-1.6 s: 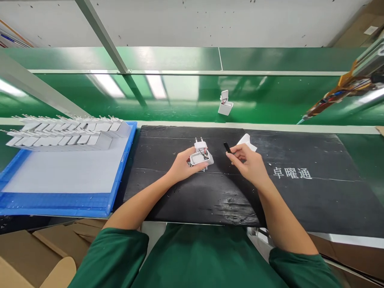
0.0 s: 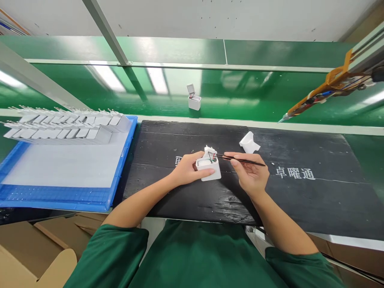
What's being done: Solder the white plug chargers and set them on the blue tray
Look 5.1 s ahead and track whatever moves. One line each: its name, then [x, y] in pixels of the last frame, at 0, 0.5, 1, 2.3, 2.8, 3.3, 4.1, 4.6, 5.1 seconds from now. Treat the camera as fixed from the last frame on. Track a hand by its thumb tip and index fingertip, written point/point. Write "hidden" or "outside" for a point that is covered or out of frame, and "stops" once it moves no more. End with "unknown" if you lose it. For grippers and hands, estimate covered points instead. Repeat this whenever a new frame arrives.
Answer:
white plug charger: [209, 166] [209, 167] [205, 157] [209, 157] [208, 158] [209, 160] [209, 146] [196, 138] [186, 131]
white plug charger: [194, 100] [194, 100] [194, 100] [194, 100] [194, 100] [194, 100] [194, 100] [194, 100] [89, 90]
left hand: [214, 172]/[207, 167] [214, 174]/[208, 168] [211, 166]/[211, 157] [200, 156]/[208, 148] [202, 157]/[210, 150] [202, 158]/[211, 150] [201, 155]/[206, 148] [184, 136]/[184, 134] [186, 136]/[186, 133]
right hand: [231, 162]/[234, 158] [232, 161]/[235, 156] [237, 158]/[241, 154] [217, 159]/[213, 153] [215, 161]/[215, 155] [217, 162]/[216, 158] [207, 147]/[205, 143] [101, 103]/[99, 99] [105, 97]/[103, 96]

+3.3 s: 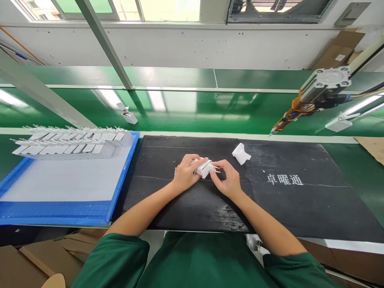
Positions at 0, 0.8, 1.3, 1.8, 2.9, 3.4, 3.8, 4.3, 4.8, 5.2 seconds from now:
gold and silver pneumatic soldering tool: [305, 103] [305, 103] [305, 103] [305, 103] [305, 103] [305, 103] [305, 103] [285, 103] [272, 116] [253, 134]
white plug charger: [205, 169] [203, 157] [191, 150] [180, 144] [173, 145] stops
white plug charger: [129, 116] [129, 116] [129, 116] [137, 111] [198, 165] [197, 165] [195, 163] [201, 163] [203, 158] [207, 160]
left hand: [199, 168]/[207, 160] [198, 165]/[203, 159] [182, 148]/[182, 147] [184, 149]/[184, 146] [195, 166]/[194, 167] [205, 174]/[204, 159] [201, 168]/[199, 158] [200, 167]/[200, 157] [198, 164]/[197, 153] [200, 165]/[199, 155]
right hand: [212, 170]/[211, 167] [203, 157]/[201, 154] [108, 121]/[107, 118] [112, 116]/[110, 115] [208, 177]/[201, 159] [205, 173]/[200, 159] [248, 143]/[248, 128] [245, 129]/[252, 116] unknown

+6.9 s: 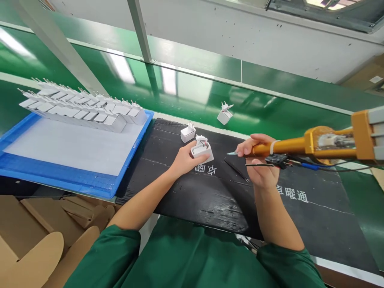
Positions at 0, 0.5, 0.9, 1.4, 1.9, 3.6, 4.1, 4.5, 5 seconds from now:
gold and silver pneumatic soldering tool: [324, 143] [312, 138] [306, 136] [297, 136] [296, 134] [291, 133] [296, 129] [298, 129] [301, 144]
white plug charger: [202, 150] [205, 152] [207, 155] [203, 157] [204, 157] [160, 130] stops
white plug charger: [224, 115] [224, 115] [224, 115] [224, 115] [224, 115] hidden [233, 150] [234, 155] [226, 154]
left hand: [207, 156]/[204, 150] [208, 154]/[208, 148] [206, 158]/[211, 145] [210, 160]/[205, 154] [207, 161]/[204, 153] unknown
right hand: [252, 161]/[254, 138] [255, 154]/[258, 134] [254, 154]/[257, 135] [252, 154]/[251, 147] [256, 154]/[252, 149] [256, 150]/[255, 137] [260, 147]/[260, 132] [259, 149]/[260, 133] [255, 163]/[250, 142]

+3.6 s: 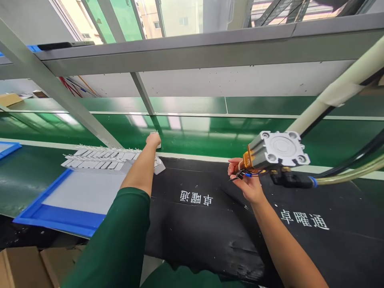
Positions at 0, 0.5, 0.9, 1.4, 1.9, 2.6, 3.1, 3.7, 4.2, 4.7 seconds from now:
gold and silver pneumatic soldering tool: [251, 158] [254, 154] [254, 155] [258, 167] [265, 174] [267, 176] [267, 173] [266, 169] [263, 164] [257, 159]
white plug charger: hidden [211, 179] [211, 184] [211, 183] [209, 184] [211, 185] [212, 192] [201, 181] [203, 180] [204, 183]
right hand: [230, 177]/[229, 165] [231, 173]/[231, 160] [230, 175]/[230, 161] [227, 189]/[224, 170] [221, 193]/[225, 171] [224, 198]/[225, 172] unknown

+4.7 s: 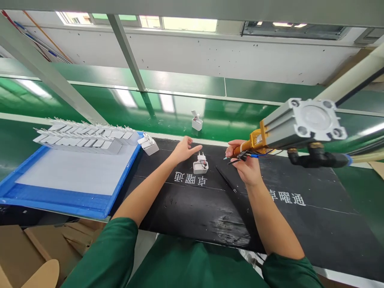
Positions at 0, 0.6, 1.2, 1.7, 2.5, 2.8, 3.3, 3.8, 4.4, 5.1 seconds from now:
gold and silver pneumatic soldering tool: [260, 140] [263, 140] [257, 149] [219, 184] [195, 186] [172, 198] [180, 199] [262, 152] [288, 131] [287, 133]
white plug charger: [197, 122] [191, 127] [179, 171] [171, 176] [172, 175] [171, 180] [174, 178] [175, 173] [176, 166] [177, 163]
left hand: [201, 146]/[194, 140] [189, 134]/[188, 117] [186, 175]/[187, 162] [192, 180]/[191, 170] [194, 180]/[192, 170] [196, 183]/[194, 172] [195, 182]/[194, 171] [187, 174]/[188, 167] [184, 173]/[182, 167] [178, 165]/[183, 154]
right hand: [230, 160]/[230, 145] [231, 161]/[228, 150] [227, 169]/[224, 151] [200, 200]/[204, 165] [192, 198]/[193, 170] [182, 203]/[181, 175] [192, 210]/[179, 177] [229, 163]/[230, 146] [250, 158]/[255, 145] [251, 164]/[263, 148]

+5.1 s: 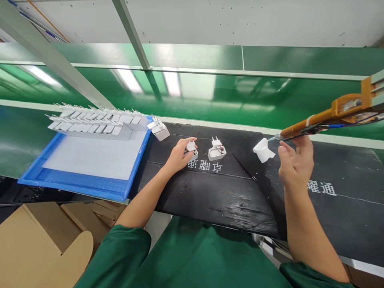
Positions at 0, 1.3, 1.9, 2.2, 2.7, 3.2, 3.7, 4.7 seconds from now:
gold and silver pneumatic soldering tool: [349, 109] [347, 106] outside stops
black tweezers: [244, 166] [244, 166] [244, 166] [239, 166] [271, 167] [252, 178] [249, 180] [234, 164]
white plug charger: [217, 151] [217, 151] [217, 151] [220, 155] [224, 166] [228, 173] [228, 173] [218, 163]
white plug charger: [191, 150] [179, 143] [170, 141] stops
left hand: [191, 151]/[196, 139] [184, 145]/[180, 135] [218, 161]/[215, 146] [223, 161]/[220, 153] [228, 170]/[224, 165] [233, 179]/[223, 175] [234, 179]/[221, 176] [220, 164]/[224, 157]
right hand: [277, 150]/[297, 130] [278, 149]/[307, 129] [270, 150]/[278, 143] [243, 168]/[244, 168] [253, 167]/[252, 162] [240, 173]/[237, 173] [237, 172]/[233, 175] [232, 166]/[229, 159]

